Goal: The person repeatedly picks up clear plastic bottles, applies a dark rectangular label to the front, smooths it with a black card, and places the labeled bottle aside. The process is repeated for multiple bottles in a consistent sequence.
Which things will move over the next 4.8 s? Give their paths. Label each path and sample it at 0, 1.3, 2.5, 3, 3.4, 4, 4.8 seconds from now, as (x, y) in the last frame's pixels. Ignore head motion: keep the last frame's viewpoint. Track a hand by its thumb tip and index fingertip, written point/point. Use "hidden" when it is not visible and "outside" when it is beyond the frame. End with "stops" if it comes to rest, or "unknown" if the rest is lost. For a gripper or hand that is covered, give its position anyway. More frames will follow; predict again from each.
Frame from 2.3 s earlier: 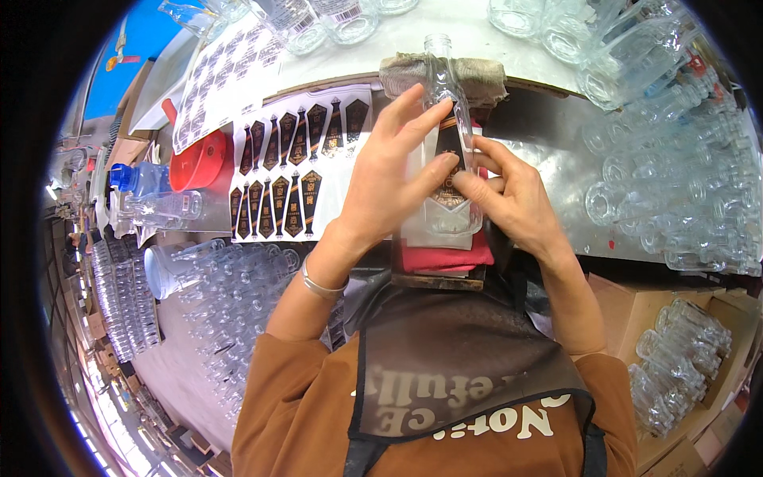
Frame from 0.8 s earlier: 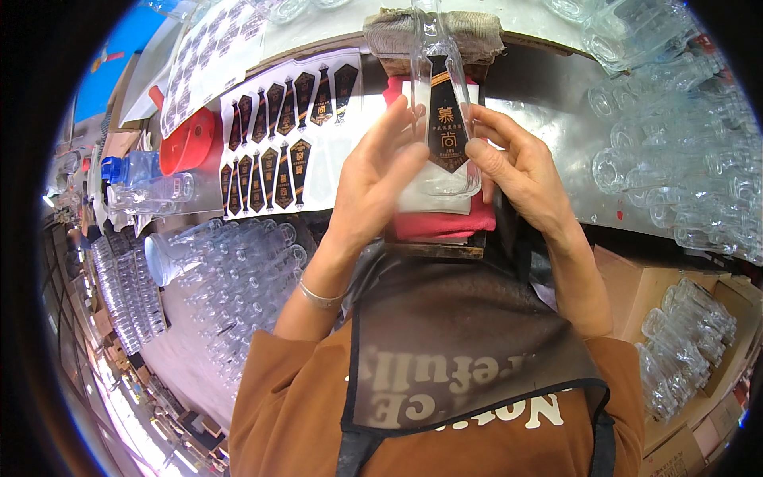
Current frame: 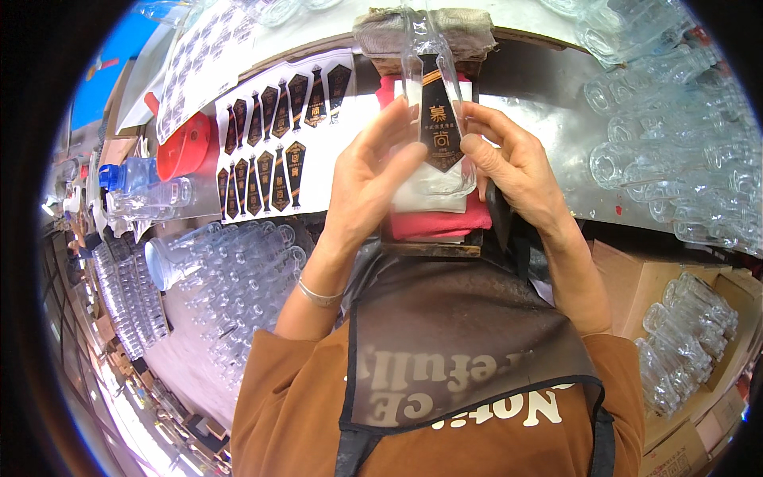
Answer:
black card: hidden hidden (444, 15) (429, 162) (401, 175) (475, 168) (512, 84)
black tie-shaped label: (439, 117) (439, 124) (442, 123) (444, 109) (446, 102) (439, 125) (436, 129)
left hand: (422, 149)/(401, 102) (429, 107)/(419, 52) (437, 107)/(383, 37) (450, 203)/(387, 85) (446, 208)/(375, 94) (437, 204)/(390, 104) (440, 41)/(423, 73)
right hand: (459, 146)/(458, 115) (455, 149)/(458, 111) (453, 15)/outside (459, 169)/(428, 157) (442, 150)/(417, 134) (480, 163)/(469, 142) (525, 52)/(503, 48)

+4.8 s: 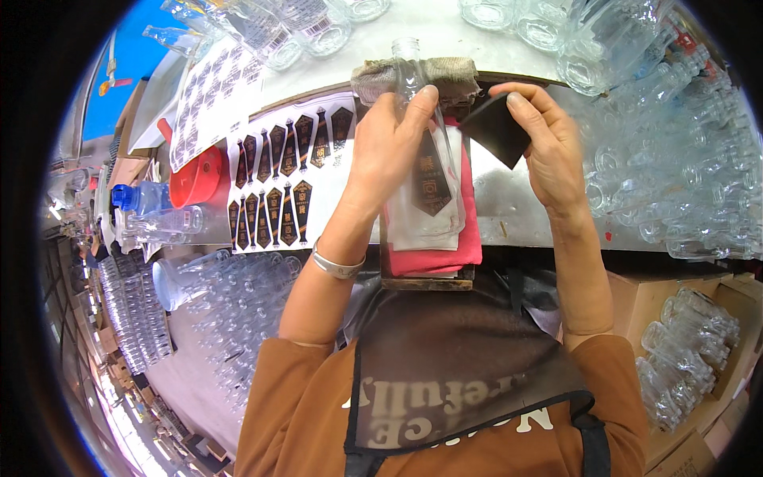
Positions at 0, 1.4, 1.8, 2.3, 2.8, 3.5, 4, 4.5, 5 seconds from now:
clear bottle: (427, 155) (434, 155) (435, 149) (441, 152) (431, 153) (427, 154) (441, 147) (441, 145) (448, 147)
black card: (496, 129) (488, 171) (491, 130) (434, 94) (409, 256) (398, 238) (504, 250) hidden hidden
black tie-shaped label: (429, 173) (436, 169) (436, 163) (443, 166) (433, 163) (429, 156) hidden hidden hidden
left hand: (430, 90)/(418, 118) (400, 96)/(443, 114) (394, 141)/(391, 110) (440, 237)/(378, 154) (434, 238)/(366, 159) (434, 239)/(368, 159) (448, 232)/(398, 145) (222, 130)/(182, 137) (208, 151)/(206, 142)
right hand: (506, 97)/(487, 94) (427, 99)/(443, 138) (479, 91)/(464, 90) (434, 117)/(410, 100) (426, 221)/(407, 207) (433, 229)/(411, 219) (479, 183)/(454, 194) (495, 205)/(496, 183) (476, 237)/(477, 173)

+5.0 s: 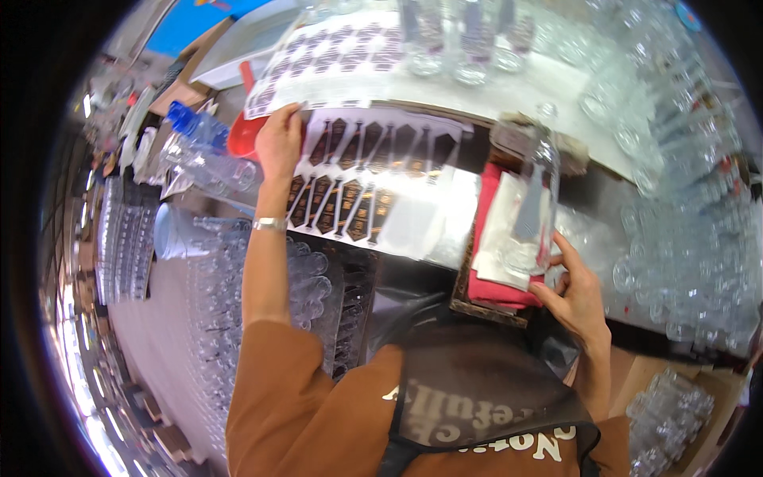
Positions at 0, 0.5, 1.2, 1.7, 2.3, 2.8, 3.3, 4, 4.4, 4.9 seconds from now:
black card: hidden hidden (550, 285) (555, 279) (574, 194) (535, 210) (517, 217) (539, 208) (547, 181) (563, 295)
left hand: (298, 115)/(299, 105) (518, 276)/(536, 234) (515, 225)/(528, 184) (521, 231)/(531, 186) (524, 231)/(531, 182) (515, 269)/(494, 185) (511, 271)/(481, 185) (499, 271)/(488, 189) (475, 177)/(467, 122) (574, 132)/(557, 87)
right hand: (537, 283)/(554, 231) (519, 273)/(550, 224) (540, 222)/(541, 201) (558, 214)/(546, 202) (584, 189)/(585, 164) (548, 183)/(542, 159) (549, 220)/(548, 208) (549, 240)/(548, 216) (552, 211)/(553, 196) (564, 302)/(566, 289)

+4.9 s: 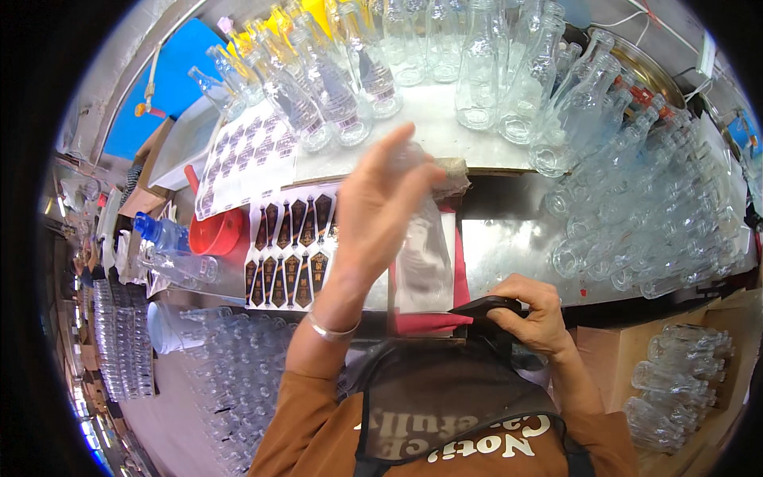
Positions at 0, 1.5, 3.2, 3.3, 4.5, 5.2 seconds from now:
clear bottle: (420, 227) (419, 112) stops
clear bottle: (479, 72) (426, 229) (404, 237) (402, 238) (425, 227) (425, 228)
black tie-shaped label: (318, 272) hidden hidden hidden (426, 239) (427, 240)
left hand: (420, 159)/(401, 123) (429, 162)/(407, 131) (290, 282)/(344, 257) (285, 283)/(351, 249) (431, 245)/(432, 202) (431, 233)/(422, 186)
right hand: (487, 313)/(484, 300) (453, 258)/(454, 229) (417, 286)/(412, 258) (392, 289)/(387, 255) (435, 268)/(444, 219) (437, 267)/(443, 221)

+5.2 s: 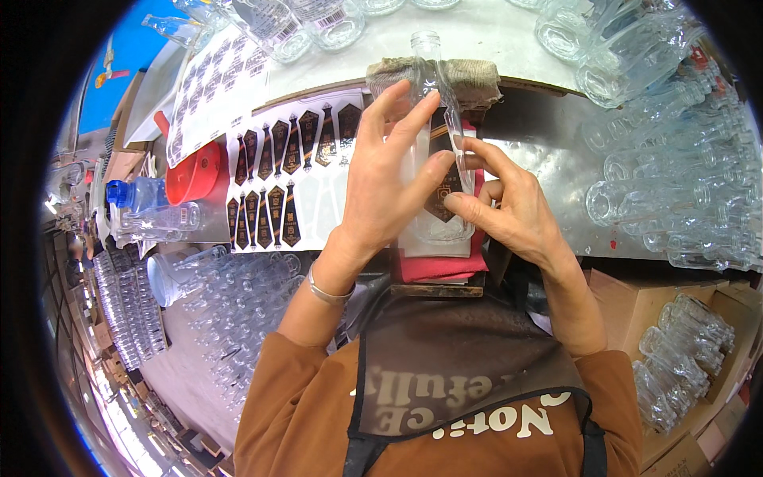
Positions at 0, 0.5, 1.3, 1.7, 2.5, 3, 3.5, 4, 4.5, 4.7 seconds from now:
black card: hidden (501, 255) (499, 260) (509, 239) (422, 158) (516, 212) (492, 174) (507, 239) (501, 252) (501, 252)
left hand: (448, 158)/(437, 96) (428, 199)/(408, 142) (434, 197)/(410, 141) (437, 196)/(408, 143) (418, 195)/(395, 148) (433, 82)/(423, 122) (416, 93)/(435, 120) (419, 158)/(409, 128) (436, 178)/(417, 128) (437, 179)/(416, 129)
right hand: (454, 201)/(461, 141) (462, 197)/(460, 161) (459, 194)/(461, 161) (487, 165)/(476, 150) (459, 180)/(448, 172) (501, 142)/(482, 159) (437, 97)/(458, 132) (479, 168)/(464, 171) (461, 188)/(462, 178) (462, 188)/(463, 179)

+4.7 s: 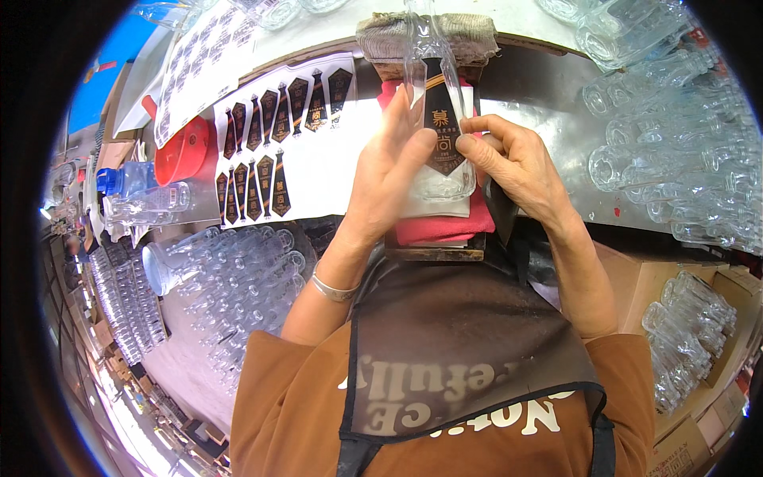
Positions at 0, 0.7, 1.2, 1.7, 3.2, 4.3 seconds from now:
black card: (502, 212) (499, 94) (427, 149) (439, 127) (476, 46) (524, 180)
black tie-shaped label: (441, 123) (448, 122) (454, 104) (445, 125) (441, 127) (442, 118)
left hand: (433, 133)/(410, 86) (443, 152)/(408, 85) (449, 203)/(385, 106) (437, 203)/(389, 107) (399, 49)/(442, 62) (462, 202)/(397, 105)
right hand: (460, 144)/(460, 137) (504, 84)/(489, 54) (458, 146)/(430, 131) (477, 148)/(462, 128) (481, 51)/(469, 8) (525, 132)/(495, 156)

